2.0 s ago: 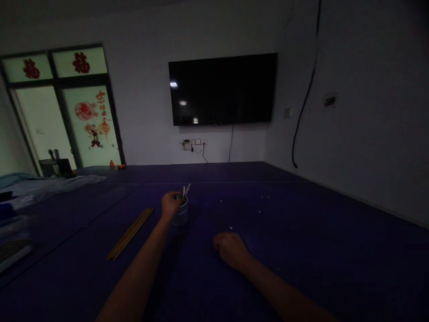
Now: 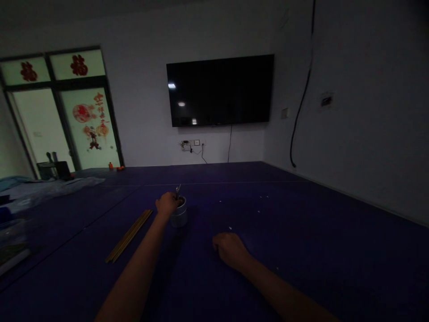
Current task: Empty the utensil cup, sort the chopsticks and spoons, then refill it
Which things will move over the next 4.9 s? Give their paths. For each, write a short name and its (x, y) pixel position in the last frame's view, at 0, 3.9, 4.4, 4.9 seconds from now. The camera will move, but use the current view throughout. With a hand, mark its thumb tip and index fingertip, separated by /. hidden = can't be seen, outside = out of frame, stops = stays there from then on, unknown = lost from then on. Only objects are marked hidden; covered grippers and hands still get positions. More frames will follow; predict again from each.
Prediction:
white soup spoon: (177, 192) hidden hidden (148, 226)
metal spoons: (179, 191) (151, 220) (157, 227) (154, 229)
left hand: (182, 202)/(178, 202) (154, 217)/(150, 214) (158, 218)/(158, 216) (162, 208)/(157, 213)

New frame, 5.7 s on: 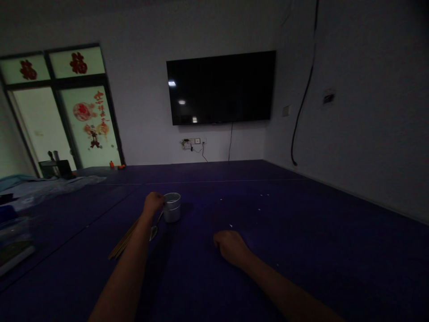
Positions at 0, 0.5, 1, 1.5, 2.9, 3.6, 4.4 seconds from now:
bundle of wooden chopsticks: (126, 239) (126, 239) (126, 239) (126, 239) (132, 228) (133, 227) (129, 229)
left hand: (162, 199)/(164, 204) (163, 197)/(165, 201) (160, 188)/(158, 194) (217, 232)/(208, 253) (135, 230)/(128, 233) (137, 230)/(133, 233) (138, 229)/(130, 235)
right hand: (223, 245)/(216, 249) (222, 245)/(216, 249) (233, 233)/(227, 238) (245, 238)/(239, 244) (246, 242)/(239, 250) stops

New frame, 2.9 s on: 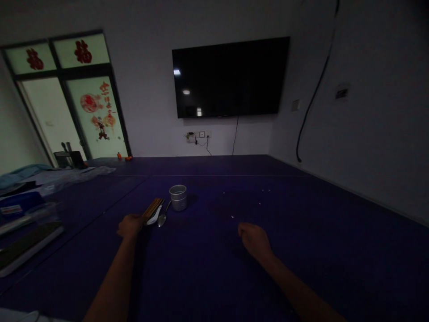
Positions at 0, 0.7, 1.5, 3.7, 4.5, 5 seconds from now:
bundle of wooden chopsticks: (145, 216) (146, 215) (143, 216) (217, 233) (220, 237) (216, 236)
left hand: (146, 217)/(140, 219) (148, 217)/(144, 219) (149, 216)/(142, 222) (221, 230)/(222, 229) (219, 224)/(223, 238) (209, 223)/(213, 230)
right hand: (246, 232)/(240, 238) (245, 232)/(238, 238) (245, 233)/(237, 238) (227, 244)/(210, 225) (222, 239)/(208, 228) (226, 239)/(210, 232)

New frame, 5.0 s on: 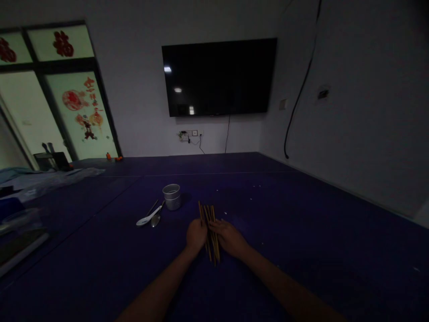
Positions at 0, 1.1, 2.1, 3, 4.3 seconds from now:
right hand: (220, 235)/(204, 229) (213, 236)/(205, 229) (211, 238)/(206, 228) stops

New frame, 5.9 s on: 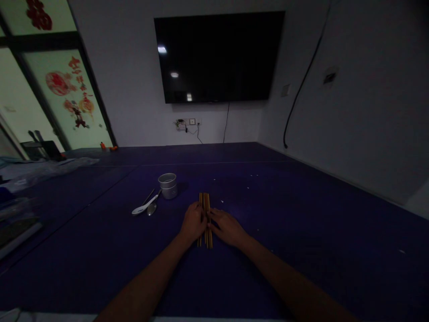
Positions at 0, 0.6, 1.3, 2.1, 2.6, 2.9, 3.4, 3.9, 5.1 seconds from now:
left hand: (203, 216)/(206, 217) (205, 216)/(206, 215) (201, 211)/(202, 210) (201, 214)/(203, 213) (202, 215)/(204, 205) stops

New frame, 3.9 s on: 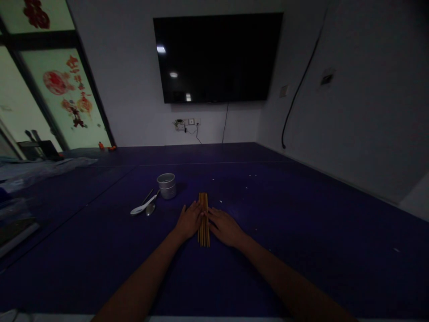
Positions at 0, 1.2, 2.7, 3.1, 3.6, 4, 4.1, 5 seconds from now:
left hand: (202, 213)/(204, 206) (202, 213)/(203, 206) (201, 213)/(203, 205) (202, 213)/(203, 204) (202, 213)/(203, 205) (202, 211)/(203, 204) (200, 208)/(202, 203) (150, 206)/(142, 210)
right hand: (208, 225)/(203, 214) (208, 225)/(202, 214) (207, 225)/(202, 213) (207, 225)/(202, 213) (207, 225)/(202, 213) (207, 225)/(201, 213) (208, 224)/(202, 213) (217, 215)/(212, 217)

